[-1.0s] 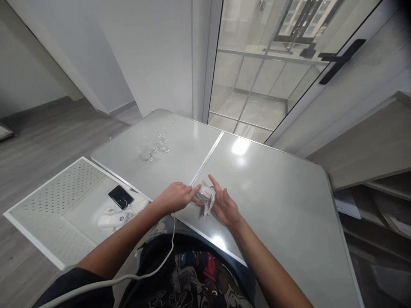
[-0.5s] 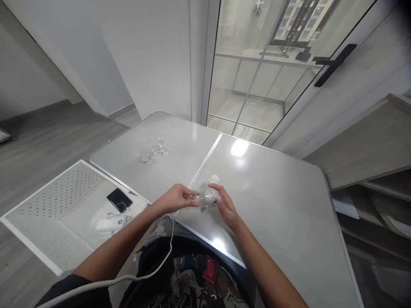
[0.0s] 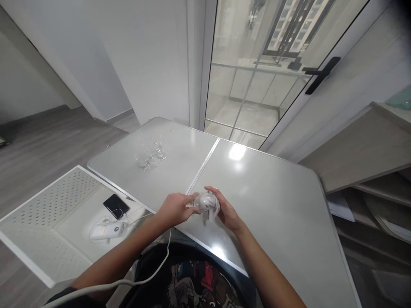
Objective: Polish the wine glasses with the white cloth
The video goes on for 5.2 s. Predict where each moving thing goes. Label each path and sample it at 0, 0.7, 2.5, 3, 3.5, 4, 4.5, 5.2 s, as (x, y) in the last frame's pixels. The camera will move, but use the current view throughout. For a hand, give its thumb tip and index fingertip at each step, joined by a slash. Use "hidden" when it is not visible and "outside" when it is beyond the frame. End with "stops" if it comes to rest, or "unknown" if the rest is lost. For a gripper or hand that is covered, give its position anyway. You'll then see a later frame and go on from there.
white cloth: (212, 197) (214, 198) hidden (218, 201) (205, 197) (194, 196) (184, 194) (196, 208)
clear wine glass: (203, 203) (198, 194) (211, 216) (208, 207) (196, 200) (185, 202) (183, 208) (191, 204)
left hand: (198, 211)/(199, 196) (197, 195)/(203, 196) (199, 218)/(198, 225) (203, 215)/(200, 220) (196, 211)/(196, 209) (174, 209)/(177, 207) (177, 210)/(173, 222) (184, 216)/(181, 219)

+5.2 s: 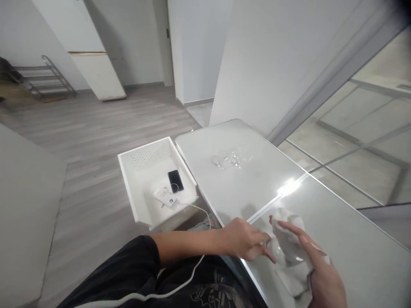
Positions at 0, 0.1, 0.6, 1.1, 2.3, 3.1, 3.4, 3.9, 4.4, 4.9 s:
white cloth: (292, 257) (290, 242) (284, 220) (304, 240) (265, 260) (298, 244) (264, 265) (270, 234) (295, 254) outside
clear wine glass: (286, 246) (284, 237) (274, 230) (295, 240) (273, 229) (276, 231) (275, 239) (272, 250) (272, 230) (286, 230)
left hand: (275, 255)/(262, 252) (280, 243)/(264, 251) (271, 237)/(260, 244) (286, 239)/(271, 252) (289, 236)/(279, 220) (292, 239)/(288, 215) (292, 257)/(294, 233) (286, 270)/(290, 252) (284, 238)/(277, 215) (306, 250)/(303, 228)
right hand: (293, 231)/(278, 224) (304, 232)/(285, 218) (270, 227)/(266, 219) (334, 236)/(301, 222) (273, 241)/(251, 235) (301, 247)/(295, 229) (302, 247)/(286, 221) (271, 240)/(269, 225) (299, 254)/(295, 253) (274, 263)/(265, 237)

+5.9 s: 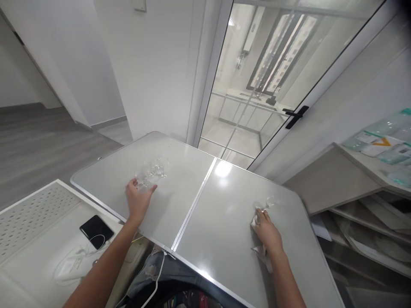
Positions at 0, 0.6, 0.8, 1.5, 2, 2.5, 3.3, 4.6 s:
white cloth: (260, 240) (266, 247) (265, 245) (213, 254) (216, 252) (224, 245) (226, 238) (227, 231)
clear wine glass: (141, 182) (142, 181) (153, 193) (213, 258) (225, 249) (231, 248) (230, 242) (235, 234)
left hand: (155, 185)/(136, 178) (147, 178)/(140, 174) (163, 192)/(153, 182) (205, 276)/(198, 268) (204, 264)/(208, 242) (213, 262)/(197, 265) (212, 249)/(196, 253) (208, 237)/(204, 225)
right hand: (261, 223)/(259, 210) (278, 236)/(277, 234) (275, 235)/(272, 231) (219, 294)/(203, 267) (229, 244)/(217, 222) outside/(207, 270) (225, 287)/(206, 251) (240, 221)/(219, 214)

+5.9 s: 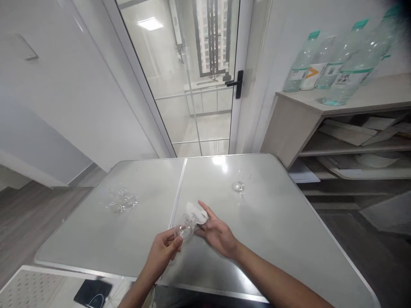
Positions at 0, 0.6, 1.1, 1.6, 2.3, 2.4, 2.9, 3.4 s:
white cloth: (196, 214) (198, 229) (209, 226) (204, 222) (201, 227) (204, 225) (204, 257) (208, 244)
clear wine glass: (185, 229) (192, 236) (202, 228) (198, 223) (193, 224) (195, 223) (194, 243) (200, 237)
left hand: (183, 233)/(185, 231) (201, 247)/(196, 248) (198, 225)/(203, 243) (198, 229)/(202, 233) (196, 233)/(191, 241) (199, 231)/(192, 227) (206, 243)/(205, 236) (209, 236)/(210, 235)
right hand: (203, 222)/(199, 202) (199, 236)/(191, 225) (215, 210)/(198, 212) (209, 218)/(198, 213) (204, 220)/(193, 216) (204, 218)/(193, 216) (202, 262)/(191, 255) (198, 264)/(196, 252)

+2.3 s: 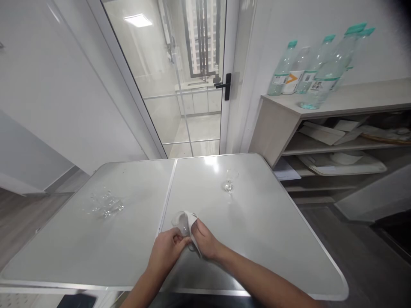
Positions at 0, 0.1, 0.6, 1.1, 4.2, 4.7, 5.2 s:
white cloth: (191, 228) (193, 226) (193, 258) (198, 245) (196, 239) (196, 239) (200, 231)
clear wine glass: (182, 226) (185, 225) (183, 245) (189, 239) (191, 229) (191, 229) (198, 223)
left hand: (186, 235)/(181, 243) (188, 232)/(182, 229) (195, 243)/(194, 237) (198, 236)/(199, 235) unknown
right hand: (193, 221)/(183, 217) (194, 219)/(183, 218) (190, 263)/(180, 257) (188, 266)/(186, 253) (184, 252)/(191, 247) (185, 251)/(192, 247) (186, 239)/(192, 238)

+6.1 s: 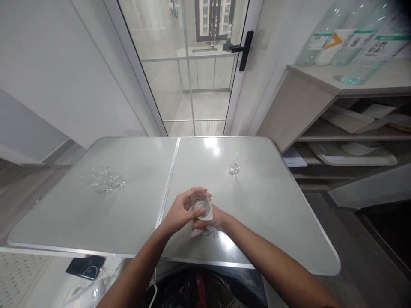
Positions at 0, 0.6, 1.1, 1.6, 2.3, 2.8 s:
white cloth: (204, 216) (206, 210) (204, 200) (206, 192) (195, 210) (207, 191)
clear wine glass: (202, 206) (194, 200) (193, 211) (201, 216) (192, 191) (207, 176)
left hand: (206, 211)/(206, 192) (195, 198)/(194, 186) (203, 228)/(195, 205) (205, 225)/(208, 209) (202, 190)/(195, 178) (179, 193)/(179, 191)
right hand: (193, 228)/(195, 218) (194, 220)/(197, 212) (211, 188)/(196, 191) (199, 194)/(202, 198) (202, 213)/(192, 199) (213, 200)/(206, 185)

